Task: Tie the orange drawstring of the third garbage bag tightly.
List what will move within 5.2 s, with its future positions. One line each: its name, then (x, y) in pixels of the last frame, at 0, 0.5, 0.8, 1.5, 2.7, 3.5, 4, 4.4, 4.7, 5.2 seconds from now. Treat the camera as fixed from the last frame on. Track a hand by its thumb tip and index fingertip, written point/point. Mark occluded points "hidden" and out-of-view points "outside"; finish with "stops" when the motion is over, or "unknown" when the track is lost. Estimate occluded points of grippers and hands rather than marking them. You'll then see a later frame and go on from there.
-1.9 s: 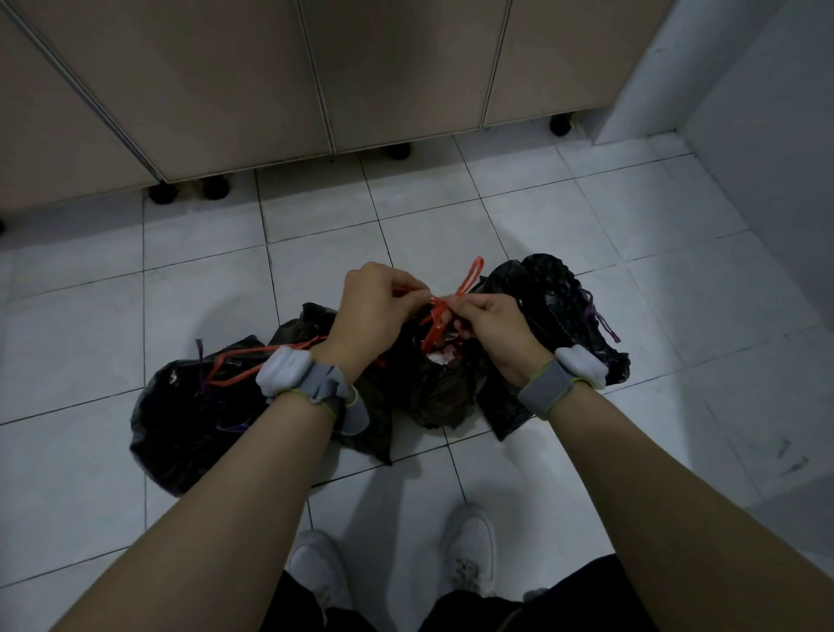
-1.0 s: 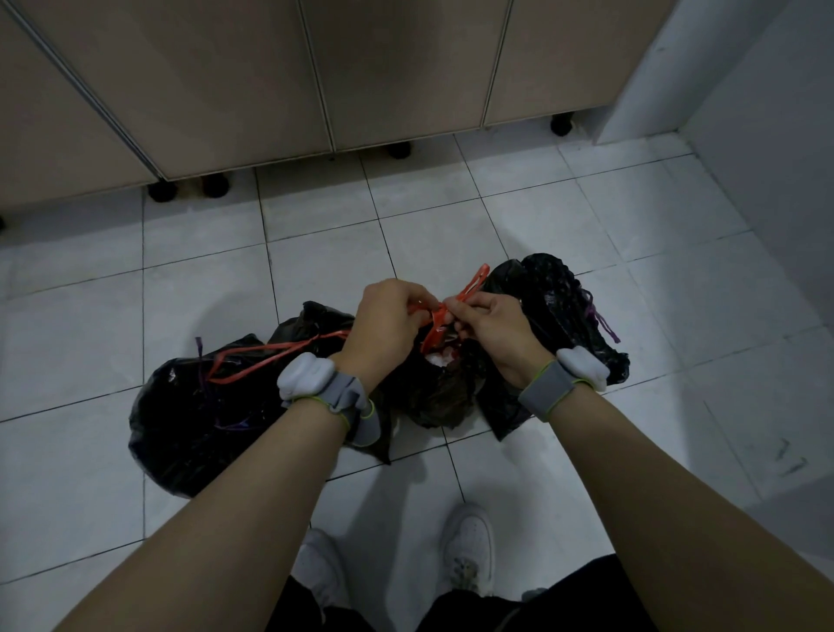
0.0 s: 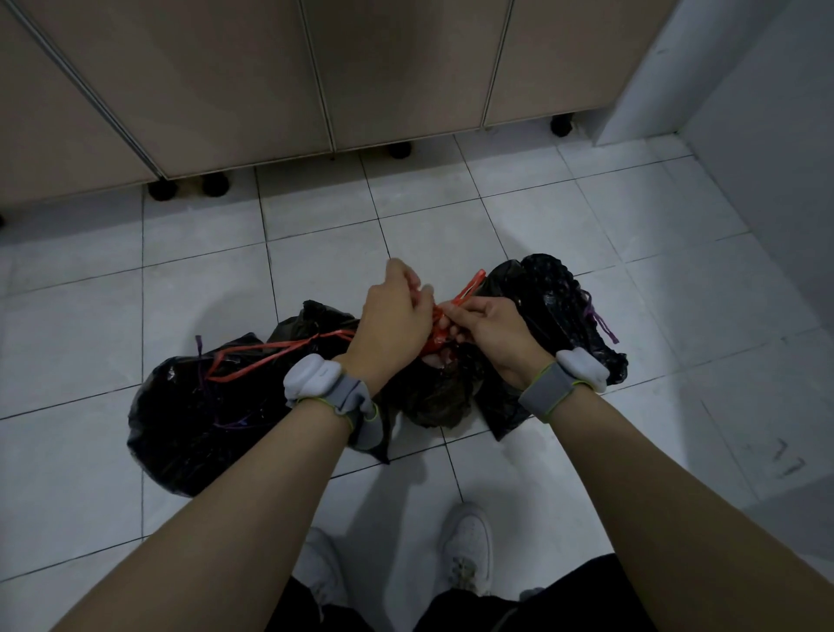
left hand: (426, 281)/(416, 285) (432, 305)/(423, 294) (445, 324)/(446, 323) (452, 319)/(441, 296) (438, 300)/(435, 302) (409, 292)/(409, 303) (397, 311)/(385, 325) (381, 331)/(363, 337) (367, 338)/(357, 345) (348, 346)/(346, 345)
right hand: (446, 305)/(440, 315) (456, 300)/(448, 311) (461, 297)/(455, 305) (450, 303)/(447, 309) (455, 302)/(447, 305) (468, 301)/(462, 304) (479, 315)/(474, 326) (492, 329)/(489, 341) (495, 337)/(494, 349) (496, 347)/(499, 359)

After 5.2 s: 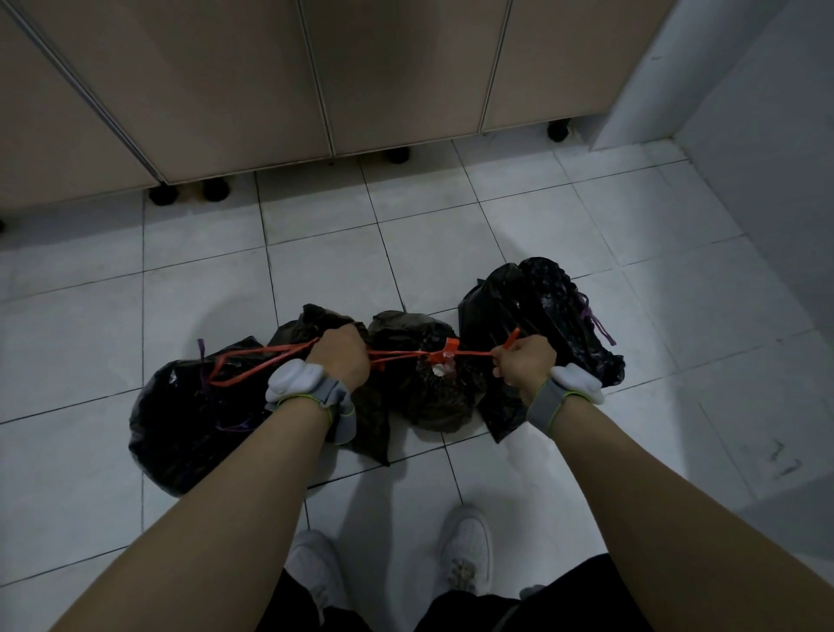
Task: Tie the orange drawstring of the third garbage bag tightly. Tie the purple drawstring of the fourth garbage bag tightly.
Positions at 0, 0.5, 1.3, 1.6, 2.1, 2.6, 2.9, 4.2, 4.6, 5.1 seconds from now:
black garbage bag with orange drawstring: (426, 374) (427, 374) (403, 339) stops
black garbage bag with purple drawstring: (538, 322) (538, 322) (538, 322) (538, 322) (538, 322) (548, 330) (533, 325) (532, 338) stops
left hand: (348, 349)/(346, 348) (361, 334)/(345, 332) (497, 325)/(481, 285) (546, 354)/(518, 286) (597, 345)/(571, 293) (626, 345)/(608, 314) (619, 350)/(607, 314) (553, 332)/(548, 337) (544, 335)/(533, 325) (584, 350)/(578, 343)
right hand: (495, 350)/(498, 362) (478, 338)/(499, 334) (502, 293)/(519, 283) (558, 298)/(566, 295) (622, 336)/(614, 322) (650, 348)/(641, 361) (629, 340)/(615, 338) (610, 336)/(601, 343) (646, 280)/(624, 293) (671, 301)/(642, 282)

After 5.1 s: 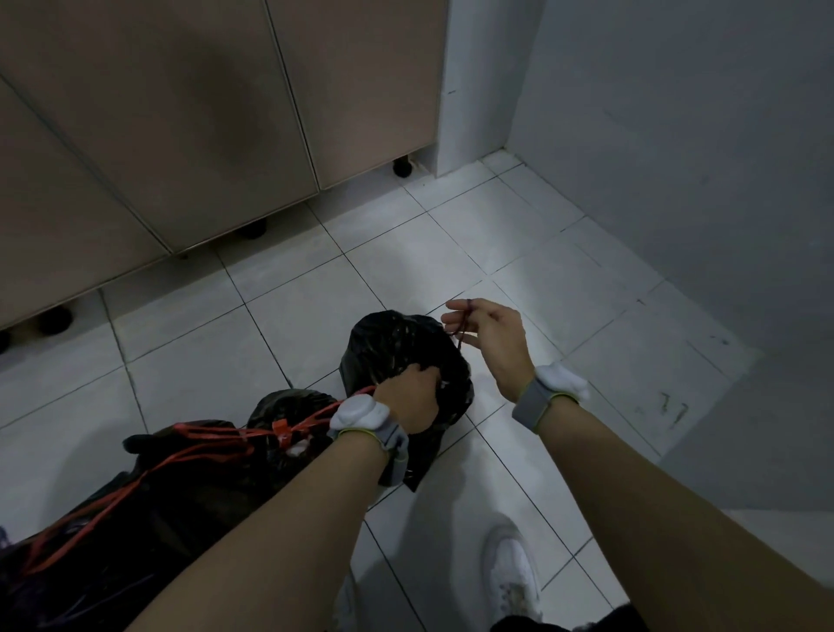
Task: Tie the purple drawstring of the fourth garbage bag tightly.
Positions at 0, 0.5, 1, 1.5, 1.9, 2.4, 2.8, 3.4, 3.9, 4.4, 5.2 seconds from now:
black garbage bag with purple drawstring: (412, 374) (419, 377) (421, 399) (418, 401) (420, 400) (417, 401) (417, 419) (421, 417) (416, 425) (408, 420) (419, 428)
left hand: (431, 389)/(431, 381) (439, 372)/(428, 360) (428, 345)/(419, 330) (418, 312)/(429, 288) (403, 308)/(417, 281) (400, 286)/(416, 270) (437, 325)/(426, 316) (416, 328)/(416, 332) (416, 330)/(412, 327) (407, 342)/(409, 331) (442, 301)/(454, 297)
right hand: (479, 325)/(453, 313) (473, 318)/(465, 313) (459, 293)/(426, 324) (472, 297)/(474, 329) (463, 316)/(445, 321) (481, 274)/(463, 275) (434, 269)/(415, 274) (487, 300)/(471, 295) (421, 344)/(416, 348) (434, 328)/(426, 327) (425, 353)/(415, 355)

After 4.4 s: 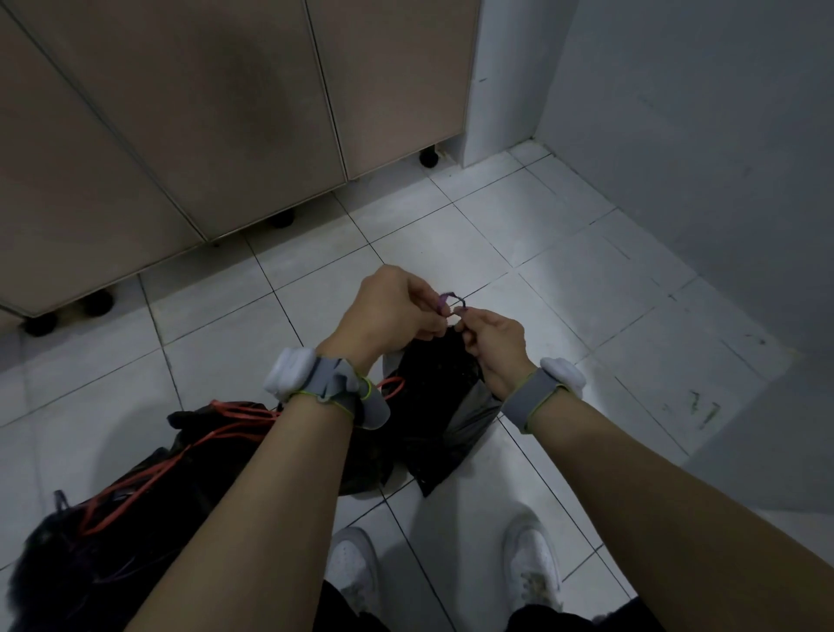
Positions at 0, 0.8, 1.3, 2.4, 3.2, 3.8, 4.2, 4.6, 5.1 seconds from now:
black garbage bag with purple drawstring: (439, 405) (450, 414) (453, 418) (455, 413) (454, 414) (450, 416) (451, 417) (450, 413) (449, 424)
left hand: (438, 330)/(440, 319) (473, 290)/(486, 286) (473, 288)/(479, 282) (465, 346)/(465, 342) (459, 339)/(464, 331) (458, 335)/(451, 334) (448, 311)/(444, 314) (450, 312)/(433, 337) (425, 294)/(439, 310)
right hand: (462, 317)/(454, 317) (454, 341)/(444, 344) (450, 337)/(454, 358) (480, 322)/(464, 325) (469, 324)/(454, 333) (472, 325)/(456, 327) (472, 320)/(455, 323) (473, 323)/(457, 327) (461, 315)/(447, 320)

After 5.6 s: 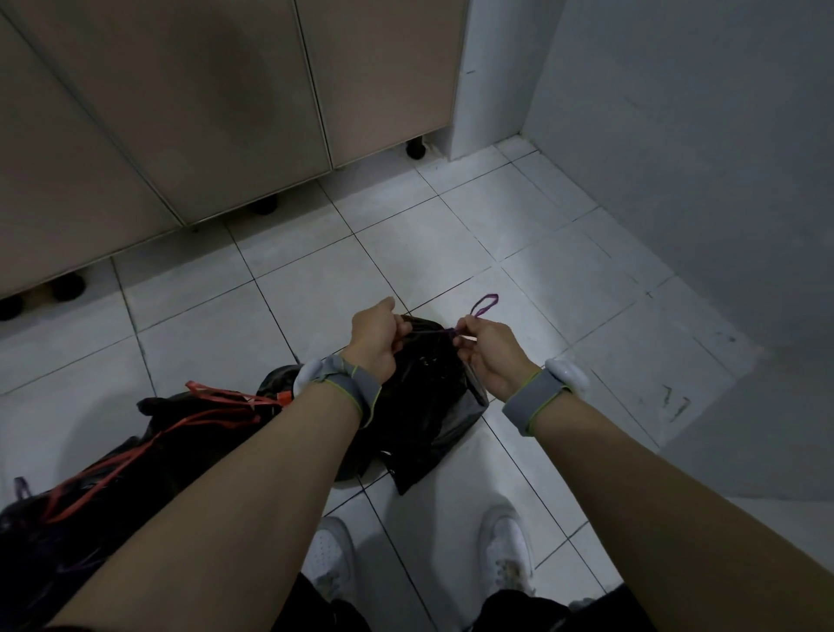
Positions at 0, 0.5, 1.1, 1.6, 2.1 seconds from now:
left hand: (395, 305)/(399, 312) (372, 335)/(376, 332) (360, 352)/(363, 353) (374, 350)/(381, 352) (344, 314)/(349, 331)
right hand: (464, 324)/(456, 330) (488, 341)/(480, 342) (480, 357)/(473, 357) (464, 343)/(460, 347) (451, 310)/(457, 305)

